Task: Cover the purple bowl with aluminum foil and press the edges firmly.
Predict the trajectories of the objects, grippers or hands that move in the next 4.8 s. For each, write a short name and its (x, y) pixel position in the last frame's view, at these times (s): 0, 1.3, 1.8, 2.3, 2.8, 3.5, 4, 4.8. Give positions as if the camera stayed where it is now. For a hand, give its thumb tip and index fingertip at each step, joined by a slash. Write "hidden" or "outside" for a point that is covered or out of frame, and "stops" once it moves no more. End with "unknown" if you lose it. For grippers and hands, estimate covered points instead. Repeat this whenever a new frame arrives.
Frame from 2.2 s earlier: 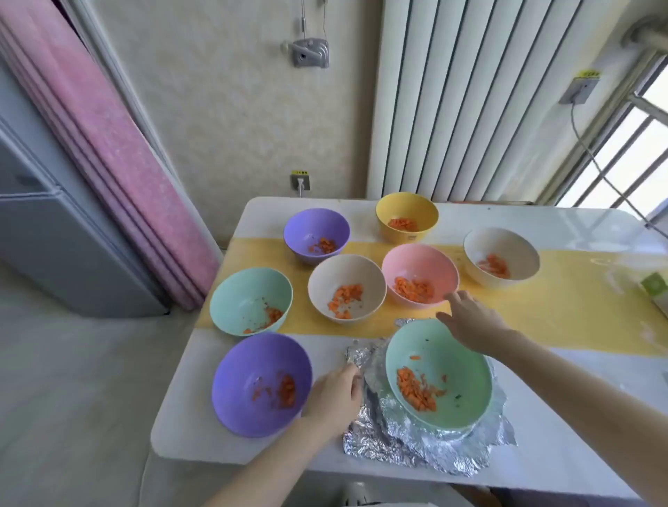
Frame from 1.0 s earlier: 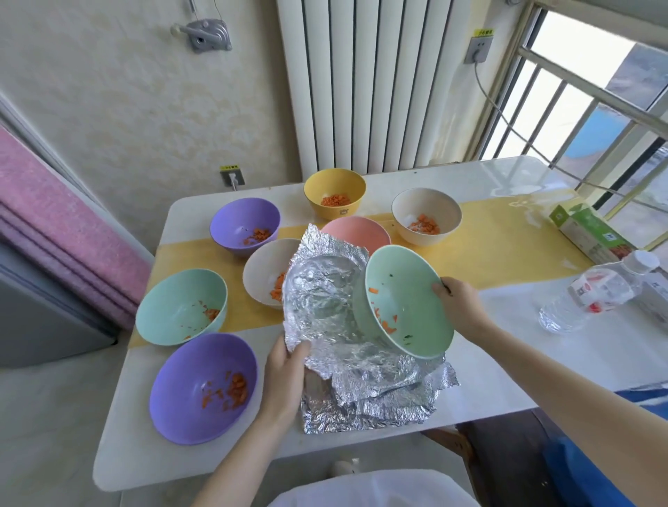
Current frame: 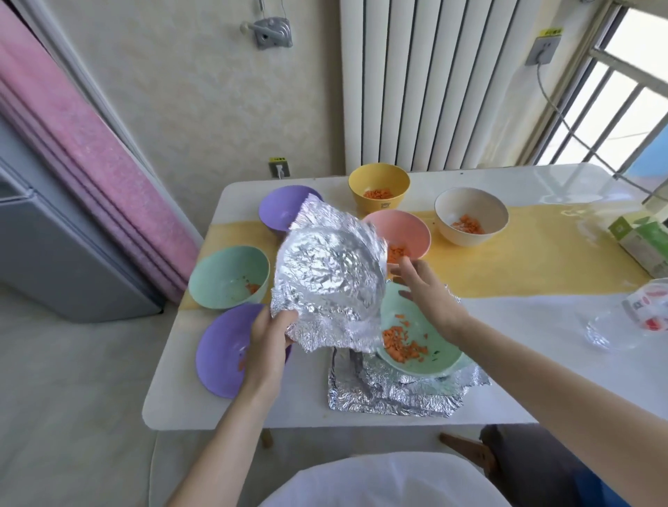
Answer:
crinkled aluminum foil sheet: (330, 275) (246, 346) (232, 372) (219, 390) (216, 365) (225, 361) (236, 343) (231, 351)
left hand: (295, 311)/(295, 314) (202, 331)/(206, 325) (211, 340)/(199, 346) (209, 321)/(183, 353) (188, 326)/(160, 349) (192, 336)/(189, 339) (207, 372)/(209, 374) (202, 362)/(185, 369)
right hand: (394, 259)/(391, 264) (286, 327)/(295, 313) (251, 314)/(270, 321) (247, 319)/(272, 324) (249, 310)/(270, 324) (261, 308)/(278, 322) (275, 292)/(290, 312) (277, 306)/(292, 325)

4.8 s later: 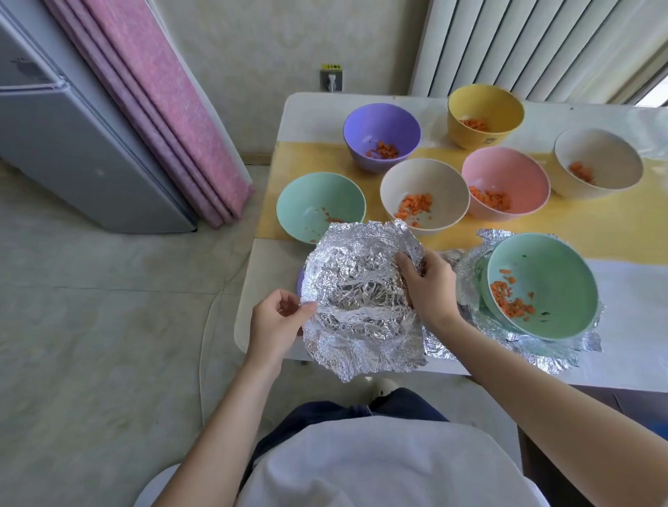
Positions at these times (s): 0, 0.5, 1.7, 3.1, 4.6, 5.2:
crinkled aluminum foil sheet: (362, 298) (343, 285) (349, 298) (352, 303) stops
left hand: (315, 302)/(300, 308) (299, 284)/(281, 307) (303, 283)/(284, 301) (290, 280)/(287, 290) (288, 266)/(282, 275) (292, 281)/(292, 291)
right hand: (398, 251)/(415, 274) (382, 243)/(395, 265) (397, 257)/(404, 272) (404, 265)/(415, 290) (411, 266)/(411, 287) (406, 270)/(408, 293)

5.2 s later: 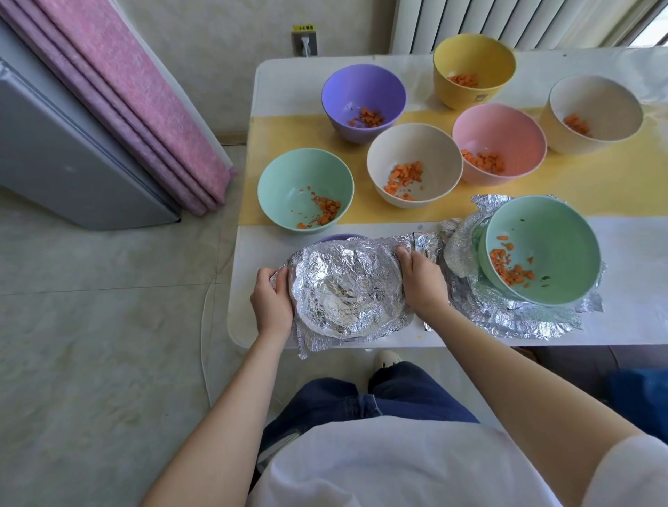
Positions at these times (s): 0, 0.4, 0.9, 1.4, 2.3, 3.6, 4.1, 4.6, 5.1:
large purple bowl with diced carrots: (342, 237) (342, 237) hidden hidden hidden hidden (349, 269) (350, 268) (364, 274)
left hand: (281, 269)/(283, 279) (304, 248)/(301, 244) (316, 238)/(314, 243) (317, 237)/(322, 238) (325, 269)/(315, 236) (324, 264)/(330, 236) (321, 251)/(325, 235) (310, 253)/(313, 249) (312, 300)/(309, 292)
right hand: (400, 247)/(404, 270) (395, 235)/(408, 254) (391, 227)/(402, 253) (385, 230)/(401, 253) (366, 255)/(359, 229) (354, 256)/(342, 233) (342, 236)/(339, 235) (347, 244)/(340, 227) (371, 284)/(369, 250)

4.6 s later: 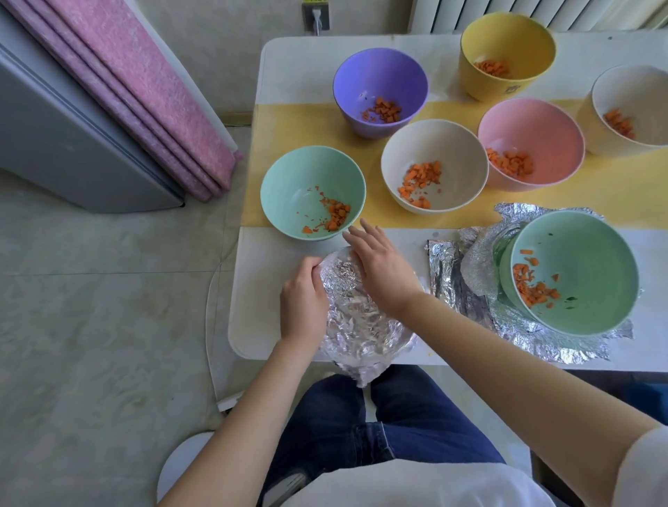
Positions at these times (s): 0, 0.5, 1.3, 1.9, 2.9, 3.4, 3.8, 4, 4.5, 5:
crinkled aluminum foil sheet: (358, 310) (367, 302) (372, 302) (373, 305) (371, 311) (373, 310) (373, 313) (373, 314) (373, 317) (376, 329)
large purple bowl with diced carrots: (360, 310) (371, 306) (372, 305) (373, 307) (371, 313) (372, 312) (372, 315) (373, 316) (373, 319) (376, 331)
left hand: (316, 265)/(319, 259) (316, 316)/(314, 307) (322, 273)/(327, 254) (340, 252)/(350, 243) (319, 290)/(305, 266) (323, 272)/(336, 259) (327, 277)/(325, 255) (329, 275)/(334, 259) (323, 273)/(332, 260) (332, 277)/(333, 278)
right hand: (356, 255)/(348, 235) (380, 299)/(379, 262) (417, 282)/(402, 248) (377, 244)/(368, 239) (413, 268)/(408, 248) (416, 272)/(404, 263) (414, 265)/(407, 247) (386, 255)/(375, 238) (379, 255)/(372, 257) (374, 261)/(353, 259)

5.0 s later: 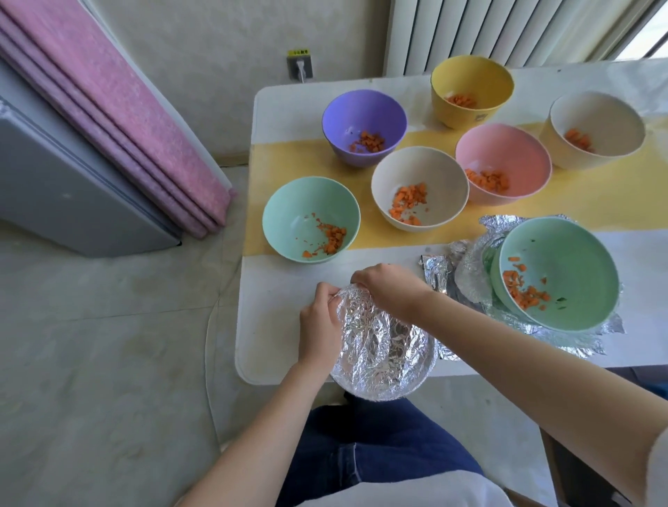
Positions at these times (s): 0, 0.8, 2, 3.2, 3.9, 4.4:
crinkled aluminum foil sheet: (381, 343) (379, 341) (381, 346) (372, 345) (371, 345) (367, 347)
large purple bowl with diced carrots: (381, 345) (379, 343) (381, 348) (372, 347) (371, 347) (367, 349)
left hand: (335, 296)/(336, 296) (334, 298)/(333, 300) (331, 301)/(339, 292) (317, 306)/(323, 298) (316, 313)/(319, 293) (313, 309)/(316, 303)
right hand: (374, 277)/(354, 278) (360, 284)/(347, 283) (366, 285)/(346, 282) (344, 290)/(331, 289) (346, 286)/(339, 288) (329, 295)/(322, 296)

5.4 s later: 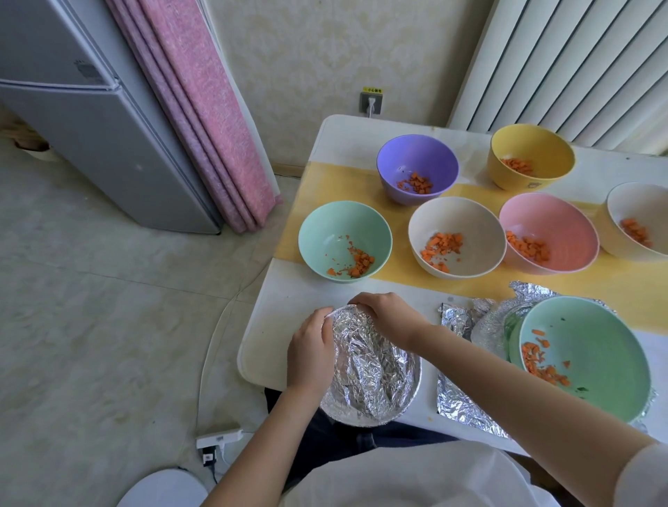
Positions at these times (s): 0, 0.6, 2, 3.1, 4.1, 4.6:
crinkled aluminum foil sheet: (365, 365) (367, 371) (368, 375) (376, 375) (377, 377) (366, 373)
large purple bowl with diced carrots: (365, 367) (367, 374) (368, 377) (376, 378) (377, 379) (366, 375)
left hand: (326, 316)/(331, 306) (327, 318)/(330, 308) (327, 322)/(333, 321) (339, 321)/(345, 325) (335, 324)/(340, 329) (337, 314)/(341, 312)
right hand: (361, 303)/(349, 300) (349, 308)/(345, 309) (349, 309)/(343, 309) (380, 315)/(370, 312) (355, 312)/(350, 311) (360, 310)/(352, 307)

